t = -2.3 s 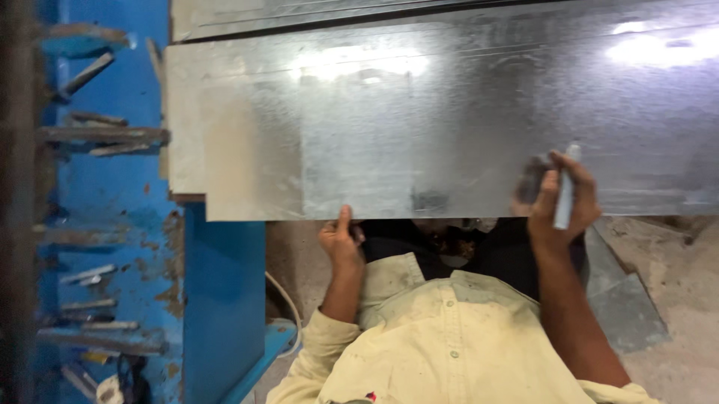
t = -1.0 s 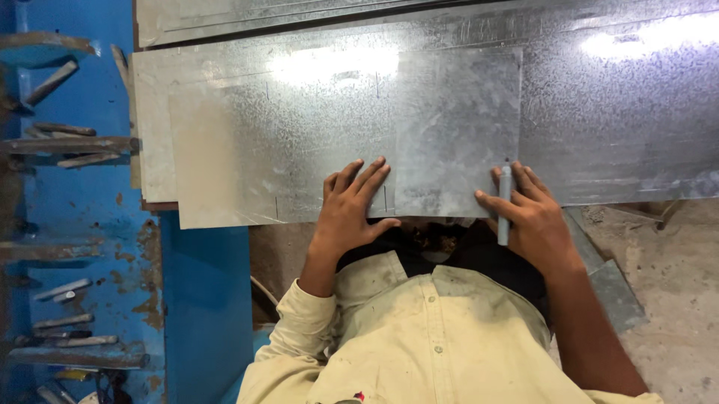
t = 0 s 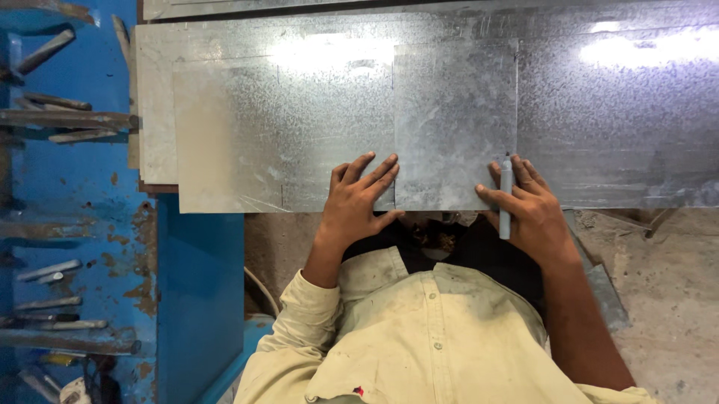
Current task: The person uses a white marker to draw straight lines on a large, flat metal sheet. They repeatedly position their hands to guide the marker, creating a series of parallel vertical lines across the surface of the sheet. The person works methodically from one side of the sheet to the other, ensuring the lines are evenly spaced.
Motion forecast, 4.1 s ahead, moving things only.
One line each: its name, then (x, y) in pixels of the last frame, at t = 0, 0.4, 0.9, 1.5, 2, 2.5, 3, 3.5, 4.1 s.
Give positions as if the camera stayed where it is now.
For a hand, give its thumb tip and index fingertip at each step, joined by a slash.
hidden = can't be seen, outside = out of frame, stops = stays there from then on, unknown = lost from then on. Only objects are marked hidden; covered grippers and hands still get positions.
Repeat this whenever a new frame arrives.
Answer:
white marker pen: (506, 198) (503, 198) (503, 197) (546, 210) (541, 214) (541, 212) (605, 130) (562, 68) (550, 65)
left hand: (401, 212)/(396, 167) (399, 212)/(394, 168) (399, 212)/(393, 167) (396, 216)/(397, 169) (398, 212)/(399, 173) (396, 212)/(395, 173) (444, 188)/(431, 120) (506, 158)/(499, 101) (503, 154)/(496, 99)
right hand: (485, 211)/(480, 188) (485, 211)/(478, 189) (482, 210)/(477, 188) (509, 220)/(522, 195) (509, 213)/(518, 203) (510, 209)/(516, 201) (621, 116)/(585, 105) (537, 52)/(535, 56) (529, 53)/(530, 61)

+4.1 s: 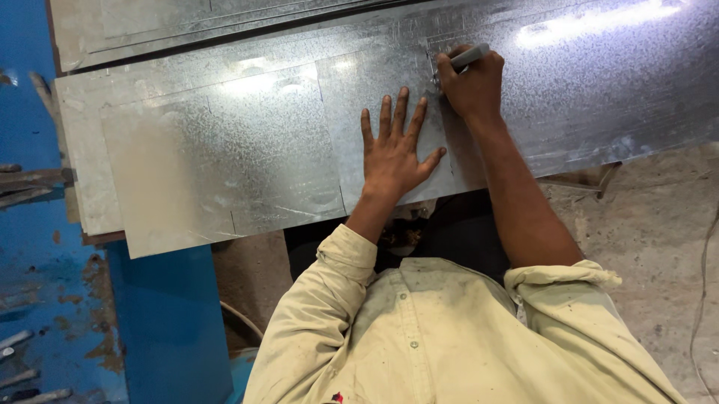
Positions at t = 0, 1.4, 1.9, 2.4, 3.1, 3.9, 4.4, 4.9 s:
white marker pen: (464, 59) (527, 179) hidden hidden (507, 177) (488, 224) (483, 208) (482, 200)
long galvanized metal sheet: (511, 107) (511, 107) (298, 144) (324, 141) (342, 147) stops
small rectangular metal template plate: (384, 127) (384, 127) (384, 127) (384, 127) (384, 127) (416, 157) (418, 135) (418, 125)
left hand: (442, 151)/(423, 99) (425, 182)/(422, 170) (345, 215)/(360, 228) (334, 219)/(346, 240) (285, 225)/(283, 214) (375, 252)/(344, 198) (376, 235)/(355, 182) (375, 229)/(350, 176)
right hand: (443, 52)/(445, 58) (503, 159)/(500, 157) unknown

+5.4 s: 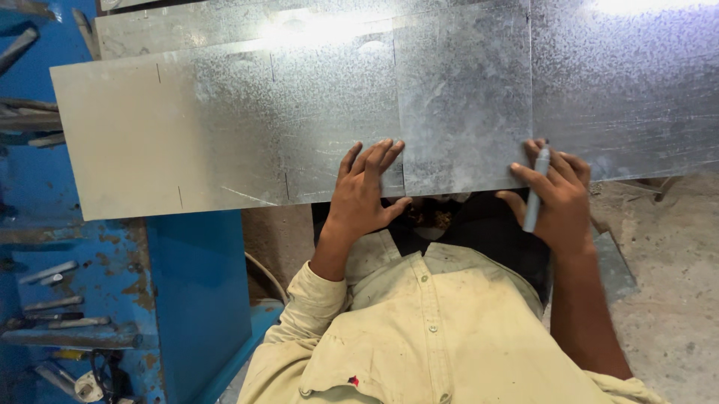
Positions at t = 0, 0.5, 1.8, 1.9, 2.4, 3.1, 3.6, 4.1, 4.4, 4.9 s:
white marker pen: (537, 189) (552, 195) (563, 193) (563, 195) (558, 194) (558, 191) (640, 128) (573, 31) (566, 26) (582, 51)
left hand: (408, 199)/(392, 141) (411, 196)/(394, 141) (414, 188)/(399, 138) (414, 188)/(398, 140) (412, 188)/(397, 137) (410, 188)/(399, 138) (427, 146)/(405, 94) (508, 145)/(499, 85) stops
right hand: (500, 191)/(516, 166) (518, 186)/(526, 174) (527, 186)/(541, 175) (531, 185)/(540, 177) (528, 180)/(534, 175) (527, 179)/(534, 173) (622, 94)/(605, 93) (545, 17)/(547, 20) (543, 11)/(545, 12) (550, 45)/(553, 45)

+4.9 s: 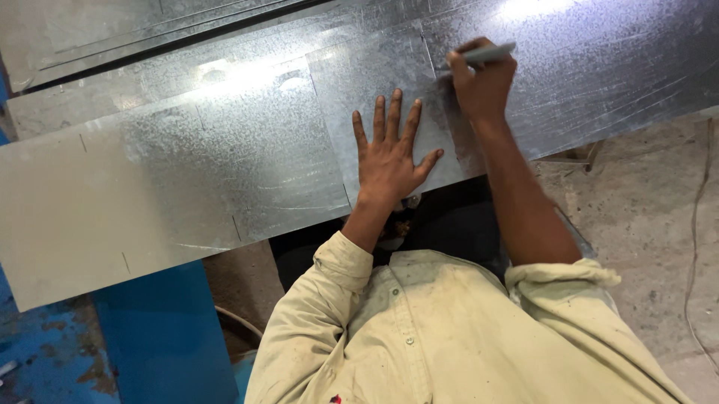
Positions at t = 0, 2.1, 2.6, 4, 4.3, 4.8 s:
white marker pen: (480, 56) hidden (492, 166) (461, 189) (458, 185) (457, 177)
long galvanized metal sheet: (312, 140) (240, 171) (289, 146) stops
left hand: (440, 151)/(418, 101) (273, 224)/(285, 238) (195, 264)/(220, 274) (351, 230)/(309, 176) (348, 223)/(308, 174) (344, 218)/(308, 174)
right hand: (452, 56)/(455, 55) (544, 84)/(550, 70) (475, 153)/(475, 134) (432, 204)/(436, 172) (427, 200)/(434, 170) (424, 192)/(433, 163)

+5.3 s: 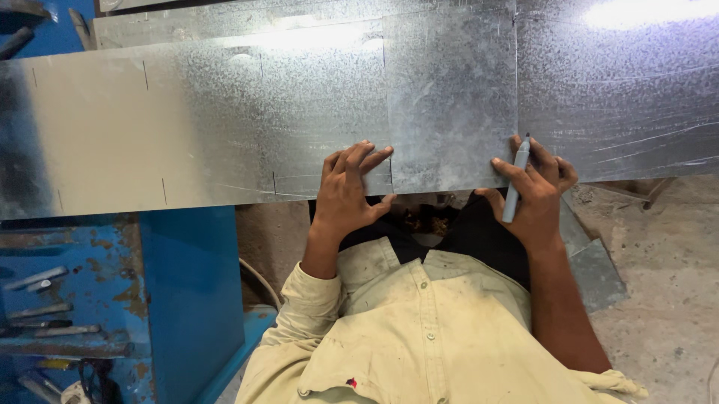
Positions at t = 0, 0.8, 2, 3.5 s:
white marker pen: (517, 180) (512, 178) (519, 180) (541, 26)
small rectangular metal template plate: (453, 100) (450, 102) (453, 94) (431, 99)
left hand: (394, 192)/(369, 146) (392, 191)/(370, 149) (395, 188)/(374, 149) (482, 147)/(475, 96)
right hand: (476, 188)/(495, 161) (473, 186)/(492, 161) (477, 186)/(496, 160) (519, 16)/(520, 16)

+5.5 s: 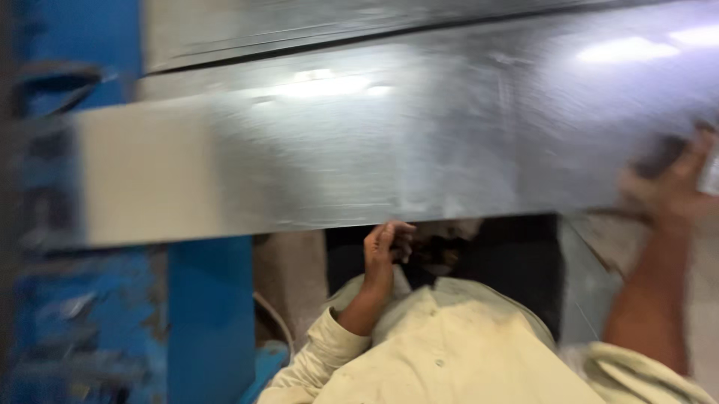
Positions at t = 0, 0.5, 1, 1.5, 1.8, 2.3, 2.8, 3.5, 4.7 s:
white marker pen: hidden hidden hidden (601, 179) (578, 187) (533, 192) (537, 182) (508, 228) (522, 207)
long galvanized metal sheet: (365, 148) (300, 156) (293, 155) (286, 159) (288, 159) (422, 148) stops
small rectangular metal template plate: (457, 140) (457, 140) (457, 140) (457, 140) (457, 140) (457, 140) (355, 154) (441, 161) (453, 131)
left hand: (390, 223)/(409, 230) (367, 214)/(382, 228) (321, 215)/(337, 230) (280, 224)/(297, 238) (269, 228)/(282, 245) (245, 224)/(248, 248) (358, 140)/(319, 136) (397, 241)/(381, 179) (400, 218)/(388, 155)

